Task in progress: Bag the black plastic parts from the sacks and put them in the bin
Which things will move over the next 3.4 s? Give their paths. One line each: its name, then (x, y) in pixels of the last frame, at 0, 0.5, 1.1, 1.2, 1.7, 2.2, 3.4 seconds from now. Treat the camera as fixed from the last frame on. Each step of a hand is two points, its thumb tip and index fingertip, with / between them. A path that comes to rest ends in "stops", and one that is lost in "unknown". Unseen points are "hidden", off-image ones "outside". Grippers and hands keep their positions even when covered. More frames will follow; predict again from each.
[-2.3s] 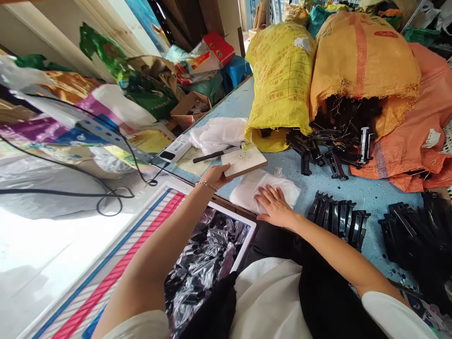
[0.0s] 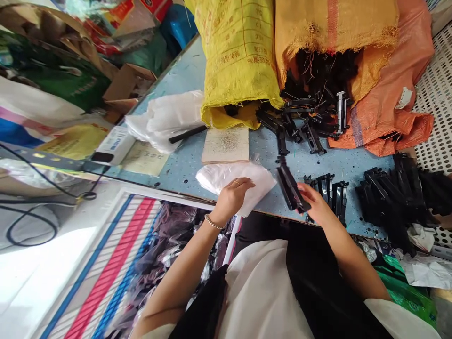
bunch of black plastic parts: (290, 186) (266, 186) hidden hidden hidden hidden hidden
bunch of black plastic parts: (315, 189) (315, 189) (310, 194) (309, 194) (297, 200) (269, 200) hidden
long black plastic part: (327, 191) (327, 191) (327, 191) (327, 191) (327, 191) (327, 191) (301, 191)
small clear plastic bag: (247, 188) (263, 183) hidden hidden hidden hidden hidden
left hand: (246, 187)/(254, 187) (263, 216)/(277, 198) unknown
right hand: (291, 195)/(287, 189) (266, 200)/(265, 196) (313, 204)/(314, 190) (308, 206)/(310, 190) (300, 212)/(294, 205) (269, 204)/(266, 209) (299, 199)/(293, 194)

